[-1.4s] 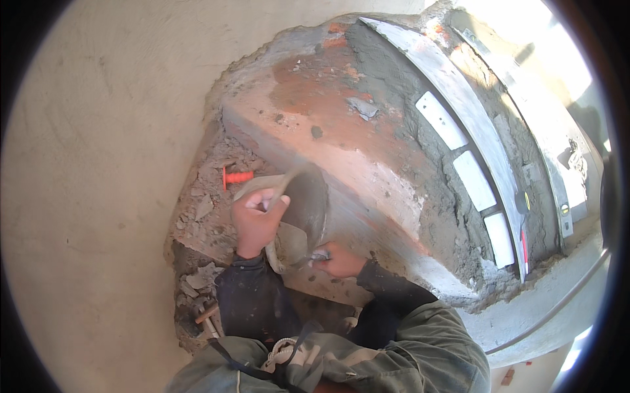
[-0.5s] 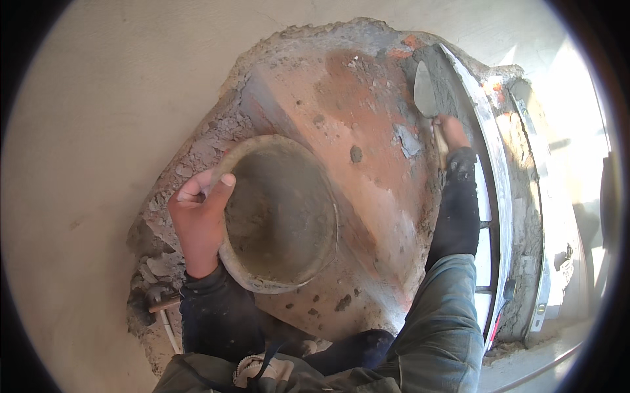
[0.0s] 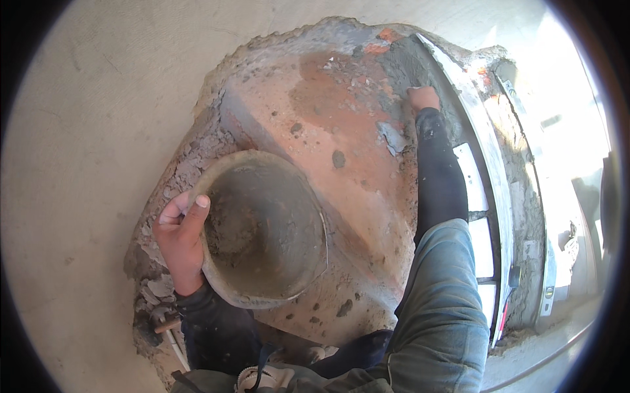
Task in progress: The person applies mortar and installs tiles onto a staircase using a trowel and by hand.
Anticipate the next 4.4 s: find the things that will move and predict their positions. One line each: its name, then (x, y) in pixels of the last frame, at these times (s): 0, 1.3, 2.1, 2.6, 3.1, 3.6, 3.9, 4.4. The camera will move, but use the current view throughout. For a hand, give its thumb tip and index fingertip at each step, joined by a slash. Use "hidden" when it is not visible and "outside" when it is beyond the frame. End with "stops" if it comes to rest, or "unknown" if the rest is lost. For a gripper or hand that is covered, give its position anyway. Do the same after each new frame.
mortar-stained white bucket: (258, 230) (275, 262) (284, 267) (278, 251) (270, 234) (265, 234) stops
wooden-handled steel trowel: (417, 79) (271, 278) (288, 264) (286, 277) (440, 90) (415, 70) (419, 68) (442, 125)
left hand: (201, 196)/(203, 191) (254, 226)/(254, 218) (286, 241)/(283, 237) (247, 220)/(245, 214) (218, 193)/(221, 192) (210, 195)/(214, 194) (202, 197)/(207, 196) (203, 188)/(209, 186)
right hand: (408, 88)/(416, 99) (308, 297)/(308, 288) (309, 282)/(312, 273) (316, 307)/(319, 290) (439, 105)/(435, 106) (399, 82)/(405, 90) (405, 76)/(406, 85) (429, 138)/(433, 144)

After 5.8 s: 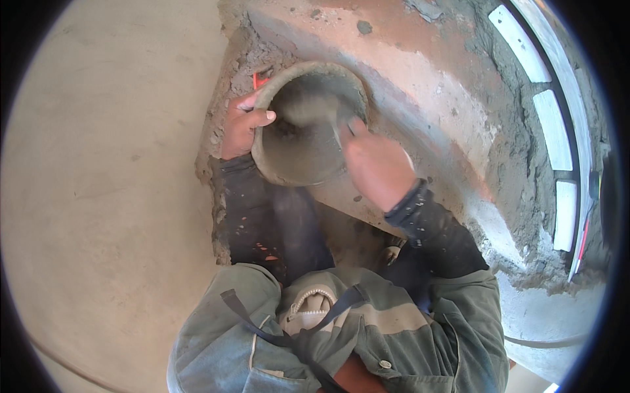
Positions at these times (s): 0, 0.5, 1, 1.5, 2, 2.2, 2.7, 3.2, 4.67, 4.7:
mortar-stained white bucket: (309, 124) (311, 121) (316, 128) (326, 123) (326, 119) (317, 112) stops
wooden-handled steel trowel: (319, 111) (328, 142) (341, 134) (366, 111) (347, 162) (352, 144) (505, 42) (505, 22) (513, 74) (510, 69)
left hand: (272, 116)/(285, 87) (274, 112)/(287, 78) (303, 129)/(311, 90) (333, 135)/(343, 97) (329, 127)/(332, 87) (285, 107)/(281, 78) (267, 92)/(264, 72) (270, 93)/(272, 72) (265, 94)/(268, 77) (265, 93)/(268, 76)
right hand: (355, 162)/(352, 152) (357, 182)/(353, 165) (369, 160)/(368, 139) (384, 145)/(386, 134) (366, 185)/(365, 173) (398, 185)/(400, 168) (522, 70)/(521, 74) (490, 33)/(500, 42) (524, 110)/(531, 118) (524, 107)/(531, 115)

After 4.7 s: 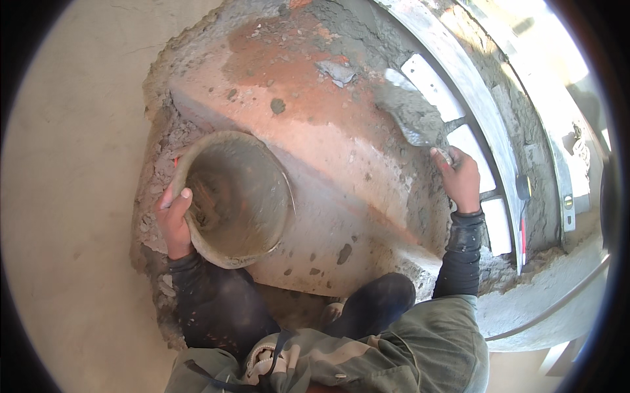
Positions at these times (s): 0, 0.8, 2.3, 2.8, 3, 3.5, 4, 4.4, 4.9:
mortar-stained white bucket: (233, 198) (232, 199) (230, 195) (230, 195) (231, 195) (231, 192) (228, 195) (233, 197) (277, 189)
wooden-handled steel trowel: (419, 122) (379, 85) (336, 123) (336, 123) (336, 123) (336, 123) (336, 123) (338, 123) (406, 202)
gray tile shard: (339, 73) (339, 73) (397, 53) (388, 54) stops
gray tile shard: hidden hidden (334, 68) (334, 68) (326, 65) (374, 25) (369, 34) (369, 34) hidden
left hand: (186, 189)/(187, 168) (189, 191)/(187, 167) (189, 192)/(188, 168) (187, 196)/(188, 175) (184, 196)/(186, 177) (189, 191)/(188, 171) (188, 195)/(187, 173) (197, 193)/(195, 166) (212, 197)/(204, 141)
right hand: (435, 152)/(443, 155) (399, 104)/(404, 111) (390, 65)/(390, 64) (339, 61)/(342, 56) (324, 69)/(324, 60) (364, 35)/(366, 36) (365, 51)/(368, 48) (386, 165)/(397, 148) (401, 262)/(409, 240)

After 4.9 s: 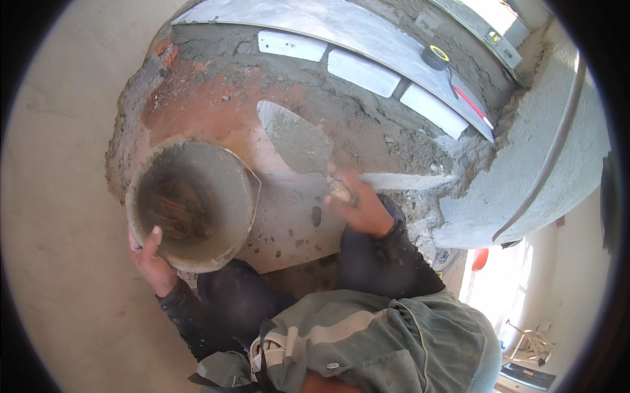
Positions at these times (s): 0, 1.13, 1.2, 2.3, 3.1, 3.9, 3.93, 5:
mortar-stained white bucket: (193, 204) (207, 134) (211, 130) (184, 135) (197, 137) (188, 134) (189, 133) (203, 155)
wooden-handled steel trowel: (305, 149) (320, 143) (320, 140) (331, 146) (276, 146) (382, 118) (386, 119) (379, 155)
left hand: (156, 231)/(142, 206) (184, 130)/(176, 113) (183, 125)/(175, 110) (145, 151)/(121, 143) (162, 153)/(155, 141) (157, 147)/(148, 139) (158, 145)/(149, 137) (145, 165)/(137, 156)
right hand: (330, 198)/(332, 177) (338, 134)/(335, 126) (341, 122)/(338, 114) (350, 127)/(349, 116) (322, 184)/(321, 164) (404, 129)/(407, 131) (407, 131)/(411, 131) (418, 157)/(429, 159)

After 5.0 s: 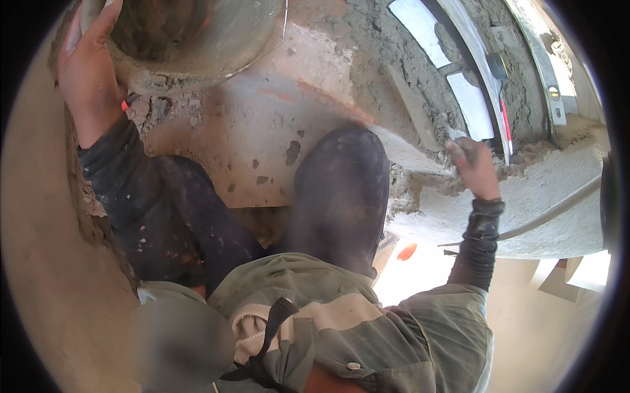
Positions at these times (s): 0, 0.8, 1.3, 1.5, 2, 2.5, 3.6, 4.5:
mortar-stained white bucket: (192, 29) (137, 8) (134, 2) outside outside stops
wooden-handled steel trowel: (421, 120) (391, 44) (414, 104) (421, 102) (454, 132) (411, 170) (418, 158) (368, 154)
right hand: (451, 143)/(454, 151) (406, 65)/(409, 77) (432, 126)/(437, 128) (439, 125)/(442, 127) (462, 163)/(468, 166) (467, 176)/(468, 169) (442, 164)/(451, 157) (396, 103)/(401, 91)

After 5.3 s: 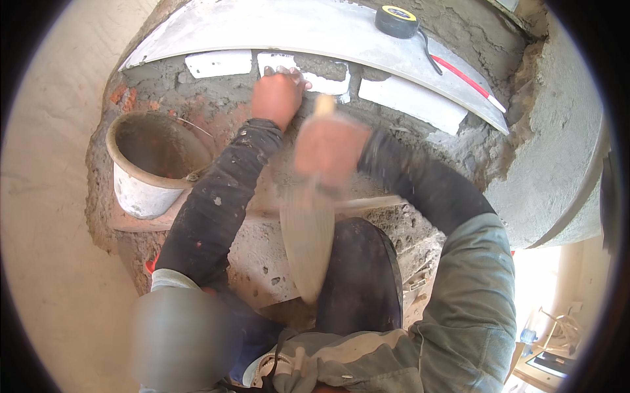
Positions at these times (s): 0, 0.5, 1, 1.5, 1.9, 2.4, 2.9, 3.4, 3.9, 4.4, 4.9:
mortar-stained white bucket: (156, 162) (156, 162) (156, 162) (156, 162) (156, 162) (156, 162) (156, 161) (163, 181) (170, 179) stops
wooden-handled steel trowel: (309, 221) (294, 202) (383, 165) (376, 104) (403, 160) (366, 124) (249, 185) (147, 204) (179, 202) (179, 176) (173, 209)
left hand: (306, 83)/(297, 78) (302, 88)/(297, 83) (265, 233)/(264, 218) (260, 253)/(259, 244) (240, 243)/(236, 233) (194, 229)/(182, 218) (145, 163)/(119, 138) (116, 205)/(120, 169) (121, 191)/(126, 155) (125, 180)/(132, 152) (125, 182)/(130, 151)
right hand: (313, 189)/(310, 180) (318, 157)/(309, 141) (390, 216)/(398, 207) (380, 147)/(398, 139) (396, 201)/(407, 198) (365, 171)/(374, 168) (284, 239)/(282, 219) (194, 222)/(184, 207) (217, 216)/(207, 199) (211, 191)/(209, 180) (205, 234)/(201, 216)

